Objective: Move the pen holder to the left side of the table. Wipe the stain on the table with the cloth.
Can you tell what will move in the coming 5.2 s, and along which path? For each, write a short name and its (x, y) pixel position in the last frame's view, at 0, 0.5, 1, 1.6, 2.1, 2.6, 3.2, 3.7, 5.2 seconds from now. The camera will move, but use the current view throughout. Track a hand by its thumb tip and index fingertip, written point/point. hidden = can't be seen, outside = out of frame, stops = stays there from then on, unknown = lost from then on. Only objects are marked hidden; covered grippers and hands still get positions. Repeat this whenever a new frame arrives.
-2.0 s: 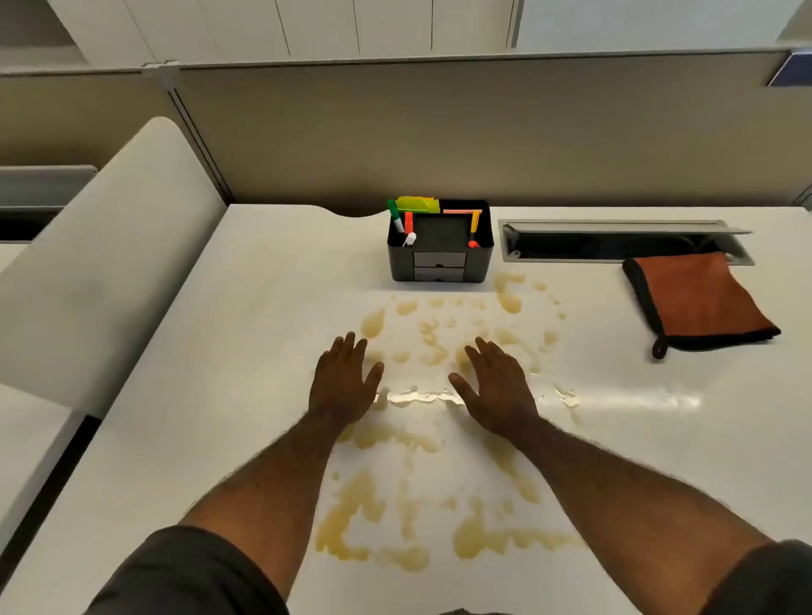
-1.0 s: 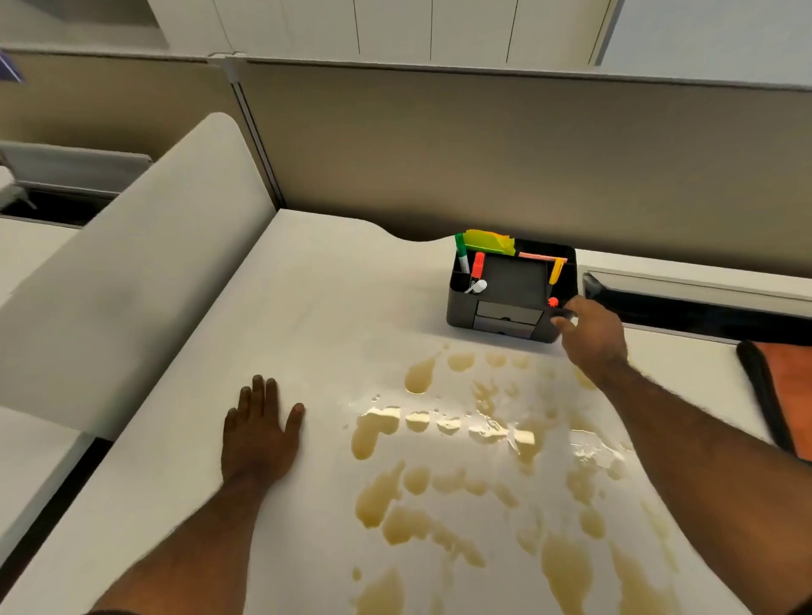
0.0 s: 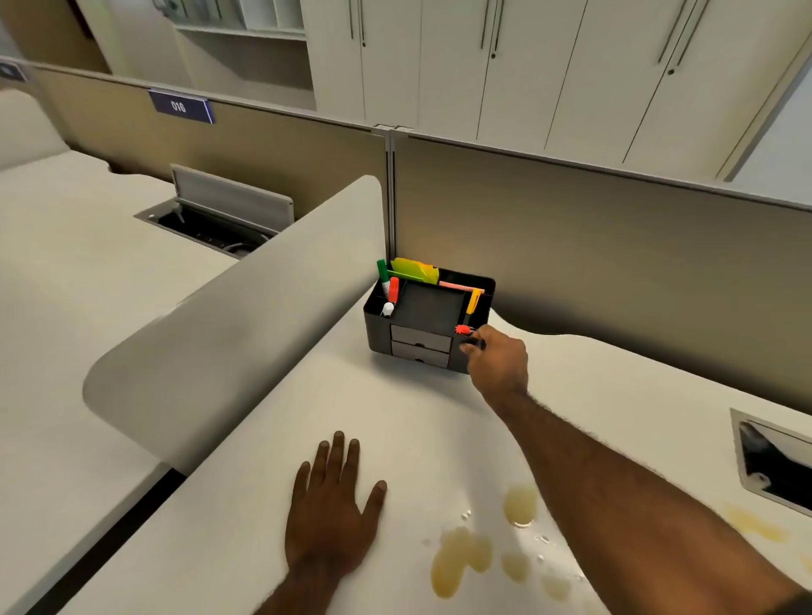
black pen holder: (428, 318) (400, 324) (389, 313) stops
orange cloth with black trim: outside outside outside outside outside outside outside outside (546, 525)
left hand: (376, 484)/(350, 444) (374, 485)/(350, 444) (375, 483)/(347, 438) (390, 478)/(360, 452) (692, 539)/(659, 476) outside outside outside (402, 495)/(376, 449)
right hand: (466, 343)/(470, 347) (429, 346)/(434, 346) (432, 361)/(462, 327) (632, 460)/(671, 422) outside outside outside outside (490, 508)/(512, 455)

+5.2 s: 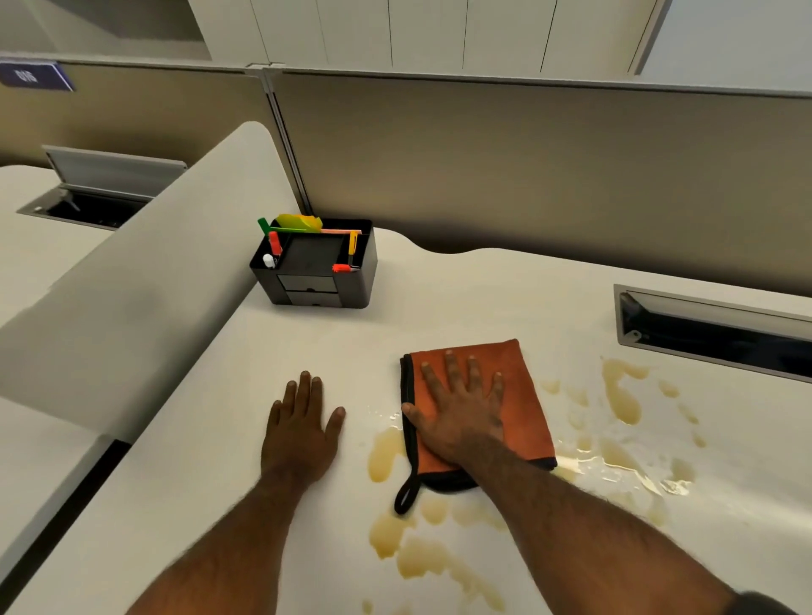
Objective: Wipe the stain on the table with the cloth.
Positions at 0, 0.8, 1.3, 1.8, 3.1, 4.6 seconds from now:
orange cloth with black trim: (476, 412) (511, 394) (628, 400) (692, 452) (615, 482) (407, 528)
left hand: (335, 411)/(311, 380) (337, 412)/(312, 380) (339, 413)/(312, 380) (340, 412)/(314, 380) (327, 435)/(313, 401) (285, 493)/(278, 444)
right hand: (408, 401)/(429, 357) (454, 377)/(467, 345) (574, 374)/(586, 349) (619, 400)/(656, 385) (559, 451)/(573, 418) (319, 524)/(354, 464)

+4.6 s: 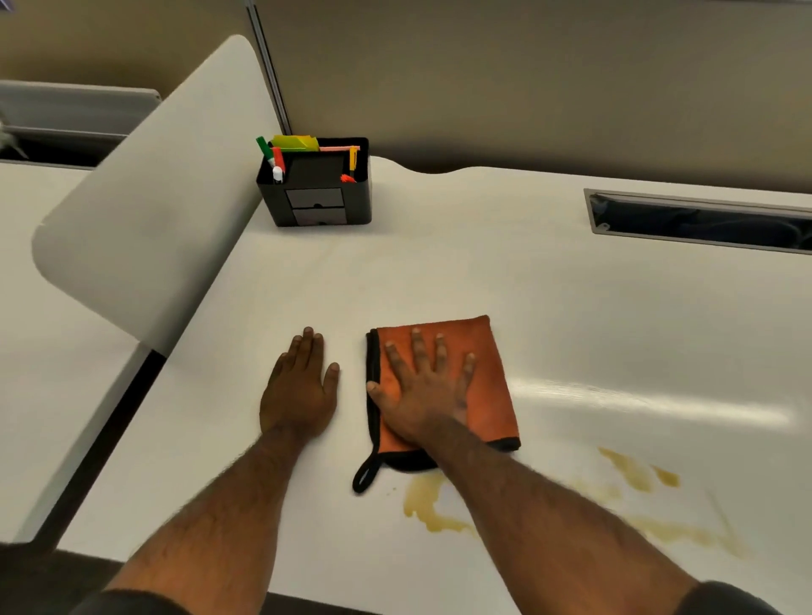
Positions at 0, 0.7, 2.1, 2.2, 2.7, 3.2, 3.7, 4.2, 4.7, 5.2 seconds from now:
orange cloth with black trim: (440, 388) (581, 412) (504, 482) (477, 484) (419, 521) (516, 539) (676, 550) (698, 514) (711, 461) (722, 399)
left hand: (332, 368)/(313, 337) (346, 402)/(315, 370) (344, 418)/(325, 383) (341, 416)/(326, 382) (313, 417)/(325, 374) (314, 417)/(324, 377) (348, 386)/(337, 373) (380, 348)/(354, 320) (395, 326)/(368, 302) (403, 304)/(371, 285)
right hand: (373, 379)/(392, 336) (506, 395)/(514, 353) (425, 454)/(452, 400) (396, 464)/(421, 405) (345, 544)/(340, 476) (445, 551)/(438, 496) (586, 518)/(585, 461) (611, 474)/(629, 425) (628, 426)/(649, 386) (641, 371)/(659, 340)

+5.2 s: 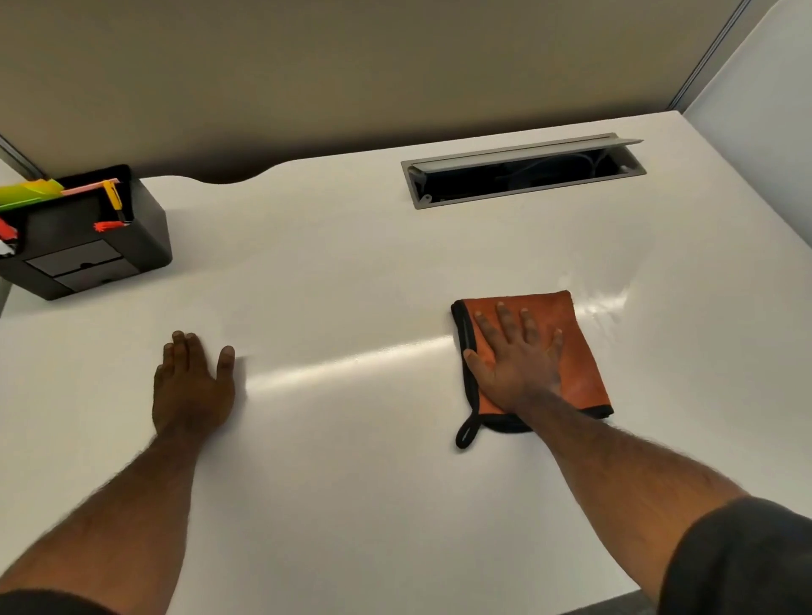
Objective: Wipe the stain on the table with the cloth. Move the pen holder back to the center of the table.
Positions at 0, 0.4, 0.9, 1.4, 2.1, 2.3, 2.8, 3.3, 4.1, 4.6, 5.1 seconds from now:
orange cloth with black trim: (530, 359) (521, 323) (509, 324) (550, 278) (617, 230) (600, 235) (591, 235) (597, 222) stops
left hand: (225, 353)/(186, 339) (345, 309)/(315, 285) (482, 286)/(482, 285) (527, 245)/(532, 223) (620, 192)/(587, 177) (601, 216)/(558, 194) (598, 234)/(583, 205) (510, 198)/(488, 172) (174, 284)/(137, 268) (145, 344)/(104, 329) (142, 332)/(98, 317)
right hand: (471, 347)/(483, 309) (466, 307)/(481, 274) (545, 291)/(548, 286) (610, 248)/(603, 231) (657, 194)/(653, 179) (618, 214)/(633, 189) (610, 209)/(629, 190) (534, 183)/(549, 163) (265, 220)/(287, 191) (197, 294)/(209, 259) (122, 261)/(129, 212)

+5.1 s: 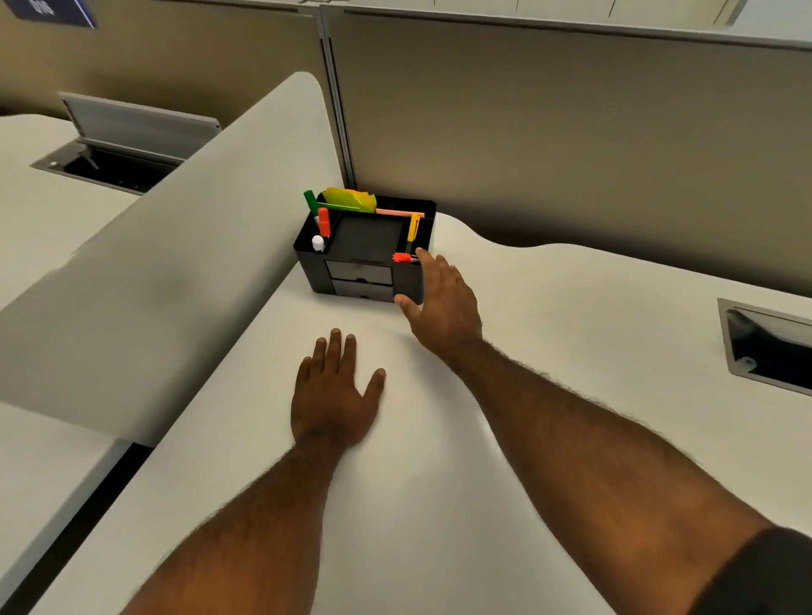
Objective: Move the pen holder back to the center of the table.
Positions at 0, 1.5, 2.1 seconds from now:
black pen holder: (365, 250) (609, 281) (638, 308)
left hand: (377, 371)/(346, 333) (388, 381)/(358, 346) (418, 396)/(384, 357)
right hand: (395, 295)/(422, 251) (695, 331)/(703, 327) (735, 366)/(748, 369)

